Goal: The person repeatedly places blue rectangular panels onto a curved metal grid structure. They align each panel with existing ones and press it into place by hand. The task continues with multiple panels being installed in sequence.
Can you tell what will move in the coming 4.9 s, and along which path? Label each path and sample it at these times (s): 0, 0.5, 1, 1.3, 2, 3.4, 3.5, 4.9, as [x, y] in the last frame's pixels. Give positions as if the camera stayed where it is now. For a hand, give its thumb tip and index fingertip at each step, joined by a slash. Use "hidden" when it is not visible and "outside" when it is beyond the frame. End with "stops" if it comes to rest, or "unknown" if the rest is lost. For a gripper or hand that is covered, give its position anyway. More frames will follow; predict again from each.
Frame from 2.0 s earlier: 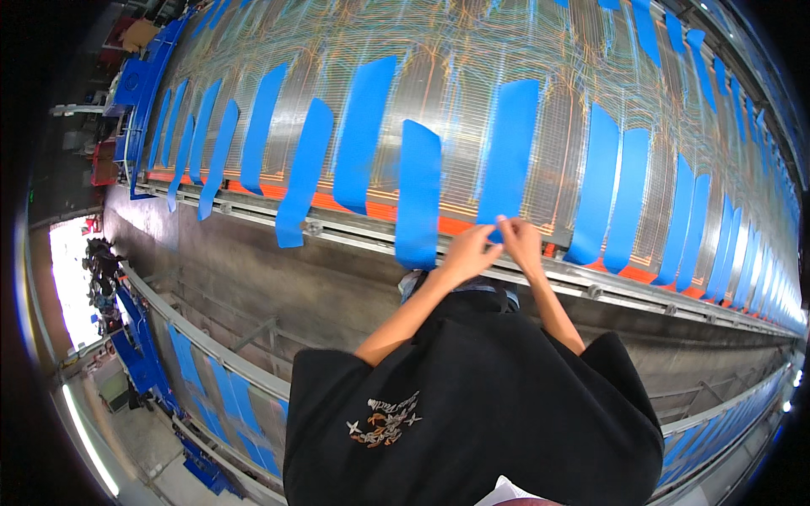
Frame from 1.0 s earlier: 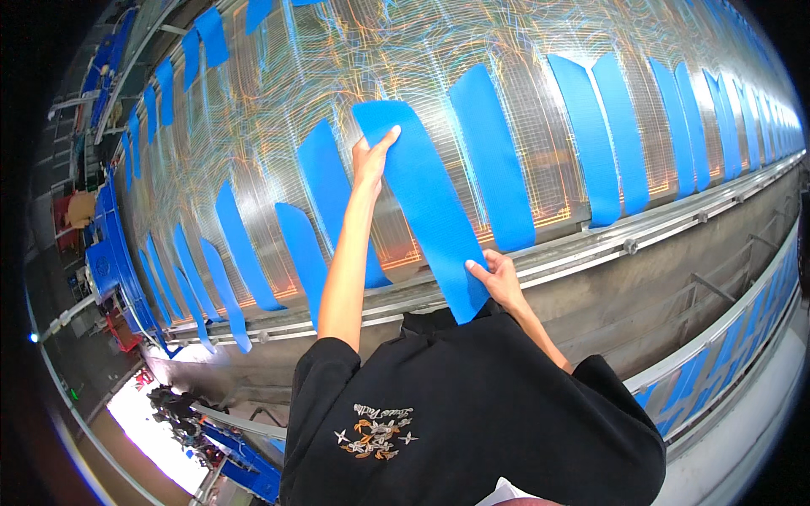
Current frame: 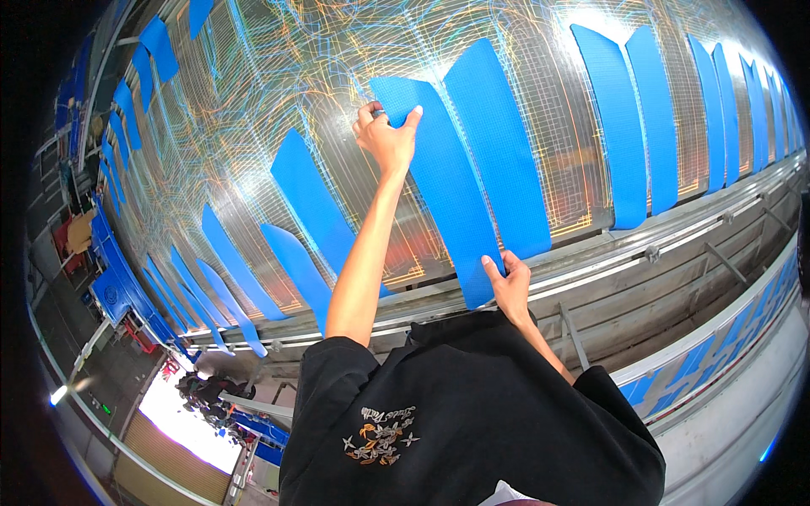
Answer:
blue fabric panel: [299, 271] [299, 271] [299, 271] [299, 271] [299, 271] [299, 271] [299, 271] [308, 312]
left hand: [419, 112]/[399, 124] [423, 111]/[397, 120] [419, 112]/[397, 122] [419, 111]/[398, 121] [416, 105]/[389, 111] [494, 262]/[501, 227] [485, 245]/[498, 222] [257, 301]/[282, 293]
right hand: [486, 258]/[490, 267] [485, 257]/[490, 267] [485, 257]/[489, 266] [485, 256]/[489, 265] [492, 266]/[492, 279] [503, 259]/[502, 256] [518, 256]/[515, 250] [303, 368]/[303, 370]

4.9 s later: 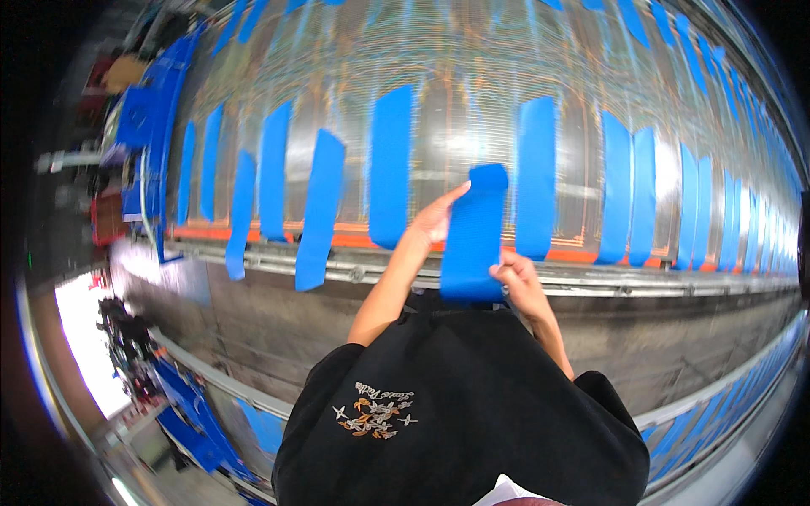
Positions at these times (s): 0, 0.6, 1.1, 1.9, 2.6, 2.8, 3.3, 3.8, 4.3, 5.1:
blue fabric panel: [476, 233] [478, 174] [485, 176] [487, 175] [484, 174] [485, 175] [483, 176] [485, 176] [487, 175] [491, 164]
left hand: [465, 181]/[485, 193] [485, 111]/[475, 110] [492, 117]/[480, 118] [493, 118]/[480, 119] [491, 118]/[477, 115] [492, 118]/[477, 113] [490, 117]/[474, 114] [491, 119]/[476, 115] [494, 121]/[475, 112] [491, 258]/[503, 234]
right hand: [493, 269]/[488, 273] [492, 242]/[490, 244] [492, 245]/[493, 252] [493, 242]/[494, 248] [496, 247]/[494, 256] [499, 250]/[495, 265] [495, 249]/[494, 265] [497, 249]/[496, 265] [498, 249]/[496, 264] [529, 212]/[532, 219]

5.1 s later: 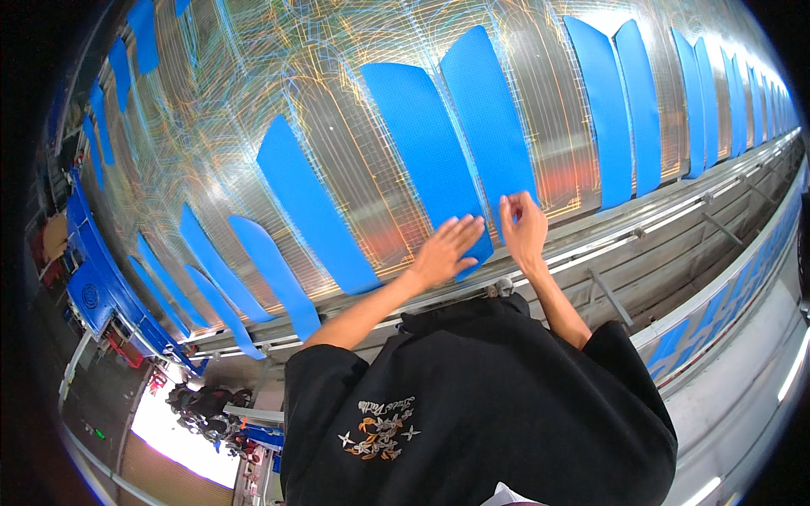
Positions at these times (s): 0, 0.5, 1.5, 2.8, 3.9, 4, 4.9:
blue fabric panel: [277, 273] [277, 273] [277, 273] [298, 304] [291, 237] stops
left hand: [478, 264]/[482, 227] [433, 89]/[428, 52] [480, 239]/[486, 210] [225, 305]/[237, 290] [248, 193]/[245, 193] [247, 193]/[244, 193] [241, 193]/[240, 192]
right hand: [505, 199]/[510, 205] [490, 112]/[497, 88] [503, 207]/[510, 178] [311, 357]/[306, 349] [328, 303]/[333, 308] stops

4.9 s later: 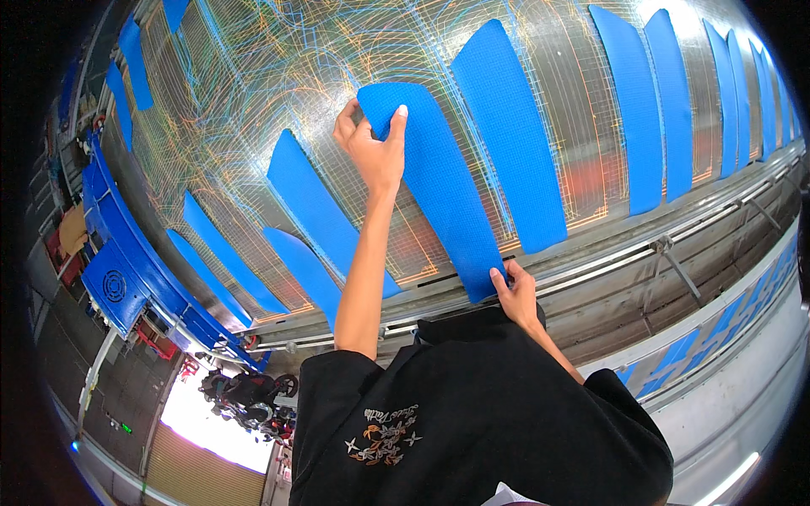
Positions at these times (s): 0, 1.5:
blue fabric panel: [439, 187] [419, 202]
left hand: [405, 112]/[395, 114] [374, 136]/[367, 135]

